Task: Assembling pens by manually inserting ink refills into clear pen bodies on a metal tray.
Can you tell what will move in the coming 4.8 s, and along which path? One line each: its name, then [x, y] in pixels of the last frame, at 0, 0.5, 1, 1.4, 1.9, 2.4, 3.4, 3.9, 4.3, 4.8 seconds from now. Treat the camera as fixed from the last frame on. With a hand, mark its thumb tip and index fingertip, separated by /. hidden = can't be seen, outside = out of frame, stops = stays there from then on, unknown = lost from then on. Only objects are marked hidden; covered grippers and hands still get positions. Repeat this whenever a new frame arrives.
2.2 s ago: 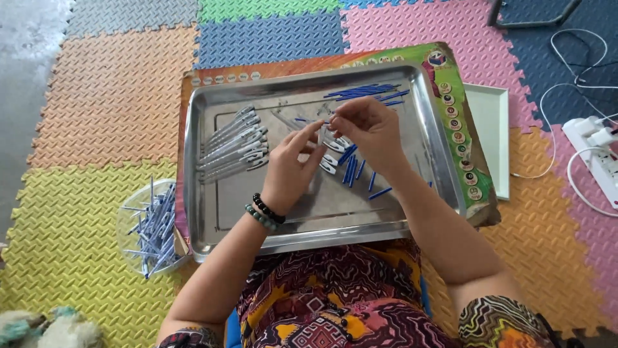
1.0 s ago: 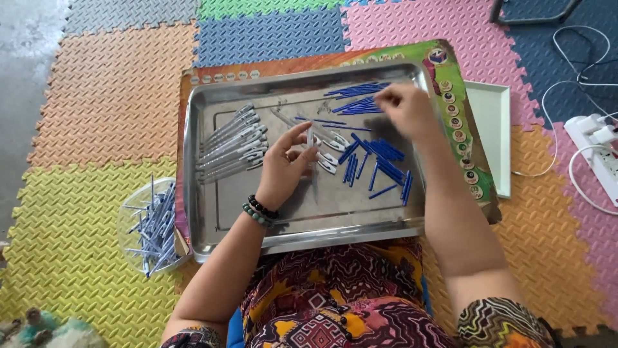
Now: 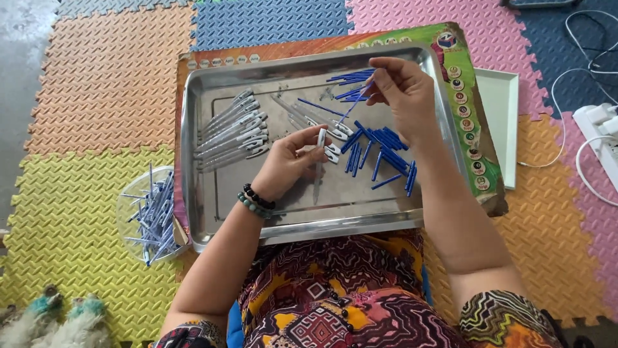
long blue ink refill: [356, 101] [339, 123] hidden hidden hidden hidden hidden hidden hidden hidden
short blue plastic tube: hidden hidden hidden hidden [344, 144] [335, 120] [333, 121] [328, 121] hidden hidden
right hand: [377, 73]/[373, 62] [346, 101]/[350, 80] [360, 126]/[364, 124] [358, 126]/[355, 119] [357, 129]/[355, 129] [340, 103]/[342, 97] [336, 108]/[334, 100] [331, 114]/[327, 108] [328, 123]/[323, 122] [330, 127]/[325, 125]

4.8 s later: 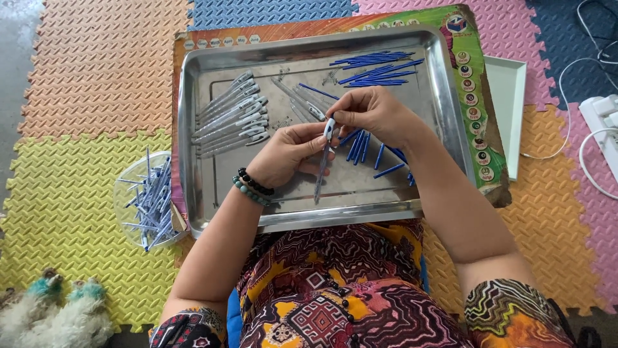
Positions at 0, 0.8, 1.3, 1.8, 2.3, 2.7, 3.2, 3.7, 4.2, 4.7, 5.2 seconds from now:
clear pen body with white clip: [323, 159] [323, 160] [293, 135] hidden hidden hidden hidden hidden hidden hidden hidden
clear pen body with white clip: hidden hidden [314, 135] [314, 135] [314, 135] [313, 137] [323, 149] [322, 150] [314, 148] [320, 155] [321, 158]
long blue ink refill: [321, 92] [321, 92] [321, 92] [321, 92] [321, 92] [321, 92] [321, 92] [321, 92] [321, 93] [326, 76] [336, 77]
tiny metal spring: hidden hidden hidden hidden hidden [352, 83] [328, 112] hidden hidden hidden hidden
left hand: [324, 139]/[331, 124] [323, 137]/[332, 125] [282, 129]/[286, 112] [130, 193]/[120, 183] [304, 146]/[309, 137] [327, 146]/[330, 141] [324, 134]/[326, 121] [320, 135]/[323, 119] [308, 126]/[311, 102] [318, 137]/[321, 119] [318, 139]/[323, 120]
right hand: [336, 117]/[330, 115] [337, 114]/[332, 112] [339, 102]/[338, 97] [303, 131]/[293, 128] [334, 104]/[322, 94] [353, 84]/[356, 73] [331, 108]/[336, 100] [330, 113]/[333, 107] [336, 98]/[335, 96] [336, 101]/[334, 85] [332, 98]/[331, 89]

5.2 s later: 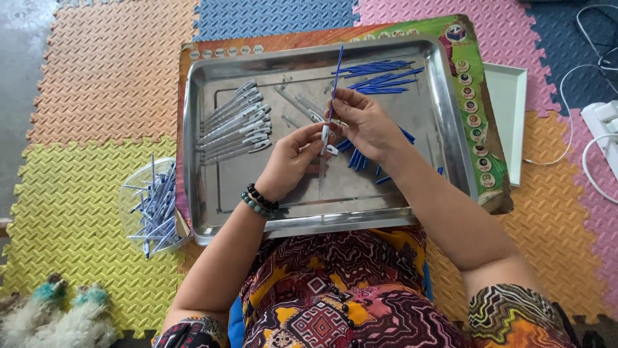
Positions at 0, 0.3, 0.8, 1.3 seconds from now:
long blue ink refill: [336, 82] [325, 93] [344, 106] hidden
right hand: [333, 102]/[332, 93] [327, 111]/[324, 100] [338, 108]/[340, 68] [341, 128]/[341, 123]

